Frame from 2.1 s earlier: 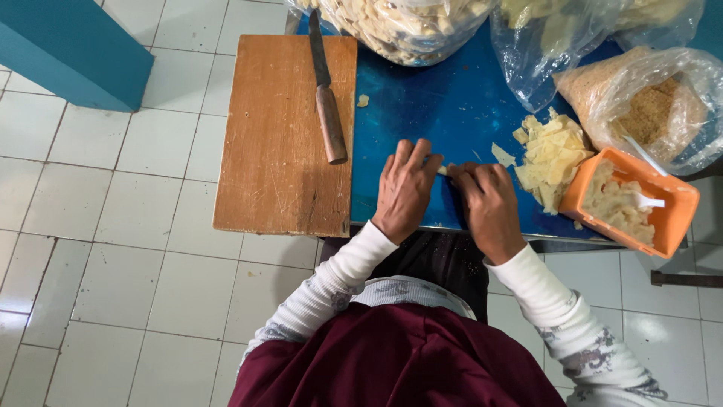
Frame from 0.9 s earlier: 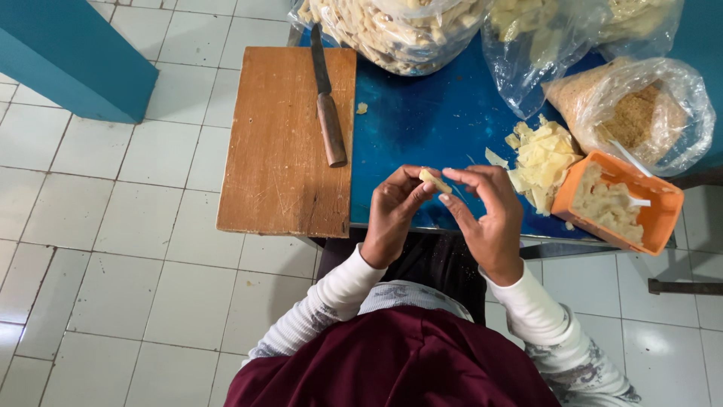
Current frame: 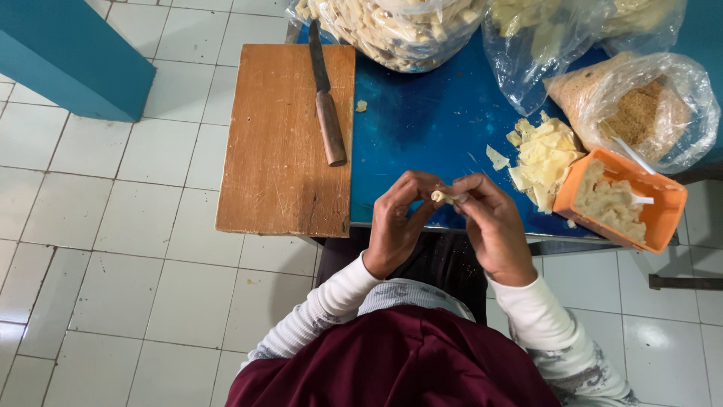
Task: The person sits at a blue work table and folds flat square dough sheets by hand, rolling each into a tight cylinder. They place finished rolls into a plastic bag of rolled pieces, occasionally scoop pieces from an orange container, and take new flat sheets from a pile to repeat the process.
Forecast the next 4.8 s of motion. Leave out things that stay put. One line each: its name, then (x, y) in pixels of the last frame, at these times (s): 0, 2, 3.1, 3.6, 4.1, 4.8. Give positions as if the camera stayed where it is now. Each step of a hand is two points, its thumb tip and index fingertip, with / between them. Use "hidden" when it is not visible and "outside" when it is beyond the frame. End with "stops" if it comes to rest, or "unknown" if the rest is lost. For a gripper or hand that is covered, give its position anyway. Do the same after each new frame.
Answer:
pale yellow dough sheet: hidden hidden hidden (559, 73) (441, 164) (428, 179)
left hand: (440, 201)/(441, 192) (435, 190)/(418, 167) (426, 188)/(415, 166) (423, 187)/(416, 169) (439, 175)/(438, 162) (420, 183)/(424, 183)
right hand: (460, 196)/(458, 193) outside outside (573, 57)/(572, 50) (463, 154)/(448, 153) (455, 164)/(450, 169)

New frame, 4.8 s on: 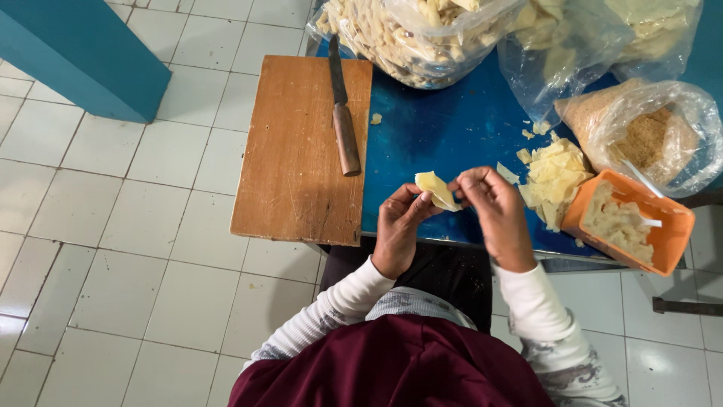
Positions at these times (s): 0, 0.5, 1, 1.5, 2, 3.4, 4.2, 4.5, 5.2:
pale yellow dough sheet: (436, 190) (430, 192) (417, 200) (424, 202) (423, 205) (454, 182) stops
pale yellow dough sheet: hidden hidden hidden (446, 195) (446, 164) (445, 164) hidden hidden hidden
pale yellow dough sheet: hidden (452, 175) (450, 160) (454, 162) hidden hidden hidden hidden hidden
left hand: (427, 193)/(432, 194) (421, 192)/(424, 193) (417, 195)/(411, 198) (433, 196)/(423, 200) (422, 206)/(407, 188) (451, 216)/(452, 187) (447, 214)/(452, 190) stops
right hand: (463, 176)/(458, 181) (473, 175)/(469, 177) (453, 180)/(450, 170) (451, 198)/(450, 200) (460, 162)/(459, 155) (472, 170)/(475, 163) (604, 267)/(615, 262) (603, 267)/(615, 263) (590, 263)/(605, 262)

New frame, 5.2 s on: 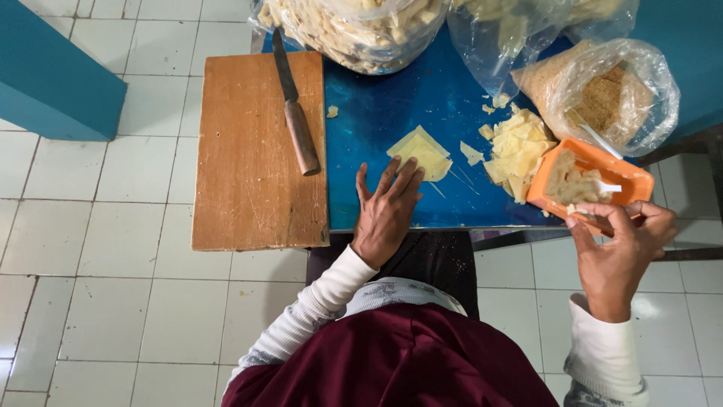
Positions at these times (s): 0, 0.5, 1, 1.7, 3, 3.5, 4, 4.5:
white plastic spoon: (598, 139) (598, 139) (598, 139) (598, 139) (598, 139) (604, 134) (609, 129) (611, 128)
left hand: (418, 195)/(420, 170) (415, 193)/(409, 163) (414, 195)/(410, 165) (412, 194)/(408, 166) (412, 190)/(408, 165) (414, 186)/(410, 164) (415, 176)/(402, 161) (410, 171)/(399, 161)
right hand: (570, 225)/(583, 223) (447, 170)/(423, 150) (451, 170)/(417, 149) (447, 159)/(414, 143) (444, 152)/(416, 122) (553, 151)/(524, 133) (631, 141)/(629, 136) (642, 136)/(634, 139)

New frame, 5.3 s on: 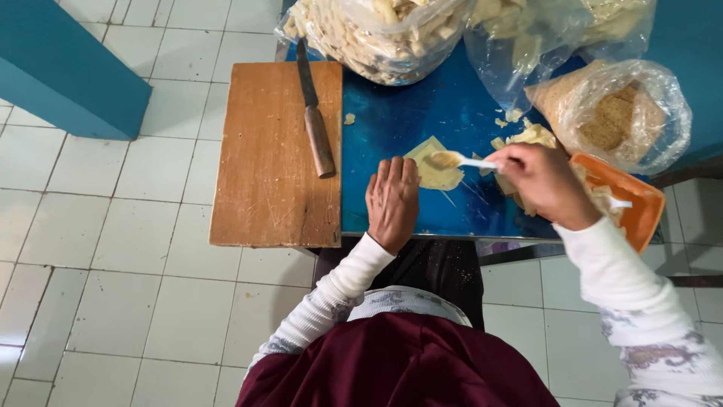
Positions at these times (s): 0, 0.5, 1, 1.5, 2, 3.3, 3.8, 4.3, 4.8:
white plastic spoon: (463, 162) (452, 175) (474, 167) (541, 164) (620, 160) stops
left hand: (415, 176)/(410, 173) (418, 170)/(415, 171) (427, 187)/(423, 170) (426, 182)/(427, 163) (424, 181)/(426, 167) (431, 171)/(427, 168) (420, 163)/(424, 163) (410, 182)/(416, 165) (415, 193)/(422, 173)
right hand: (499, 167)/(492, 162) (481, 180)/(478, 178) (506, 178)/(504, 173) (600, 150)/(593, 141) (440, 194)/(450, 166) (440, 174)/(441, 169) (441, 172)/(442, 165) (447, 178)/(438, 158) (444, 151)/(429, 117)

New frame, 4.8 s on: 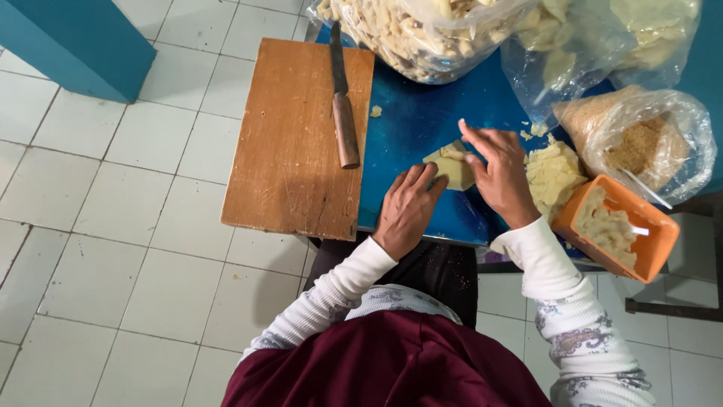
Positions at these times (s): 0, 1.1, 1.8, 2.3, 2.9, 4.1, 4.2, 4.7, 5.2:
pale yellow dough sheet: (450, 173) (461, 190) (457, 188) hidden hidden hidden hidden hidden hidden
white plastic spoon: (643, 187) (643, 187) (643, 187) (643, 187) (643, 187) (641, 166) (637, 169) (646, 167) (478, 184)
left hand: (434, 194)/(443, 176) (464, 195)/(463, 189) (457, 191)/(457, 178) (439, 169)/(425, 145) (439, 156)/(436, 157) (414, 194)/(413, 162) (414, 195)/(412, 164) stops
right hand: (466, 156)/(458, 120) (473, 202)/(481, 195) (470, 194)/(480, 185) outside (653, 205)/(642, 201) (669, 185)/(666, 192) (662, 184)/(659, 189) (674, 190)/(672, 184) (511, 194)/(505, 187)

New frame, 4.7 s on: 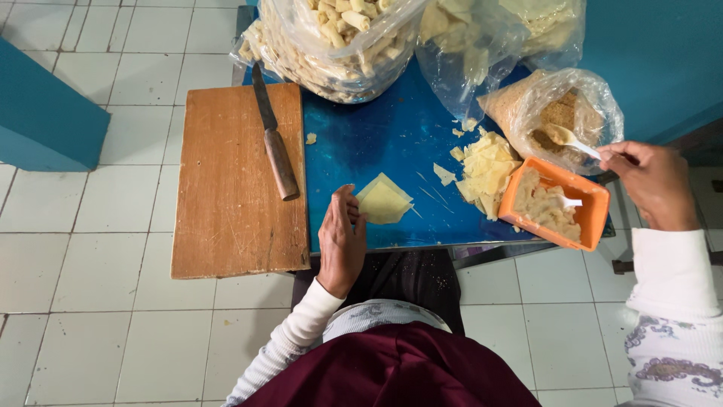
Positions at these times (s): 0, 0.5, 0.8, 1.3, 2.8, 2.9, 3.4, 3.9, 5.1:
pale yellow dough sheet: (383, 200) (383, 200) (361, 212) (363, 210) stops
white plastic spoon: (573, 141) (417, 191) (400, 204) (409, 207) (533, 155) stops
left hand: (365, 214)/(353, 186) (364, 212)/(355, 187) (368, 207)/(360, 184) (377, 213)/(367, 185) (386, 226)/(380, 197) (386, 226)/(380, 197) (388, 229)/(380, 206) (373, 199)/(377, 197) (373, 212)/(383, 198)
right hand: (605, 157)/(603, 152) (455, 192)/(449, 187) (431, 201)/(427, 199) (447, 210)/(443, 207) (403, 224)/(398, 204) (403, 223)/(397, 206) (401, 210)/(400, 208) (395, 198)/(393, 195) (390, 197)/(393, 193)

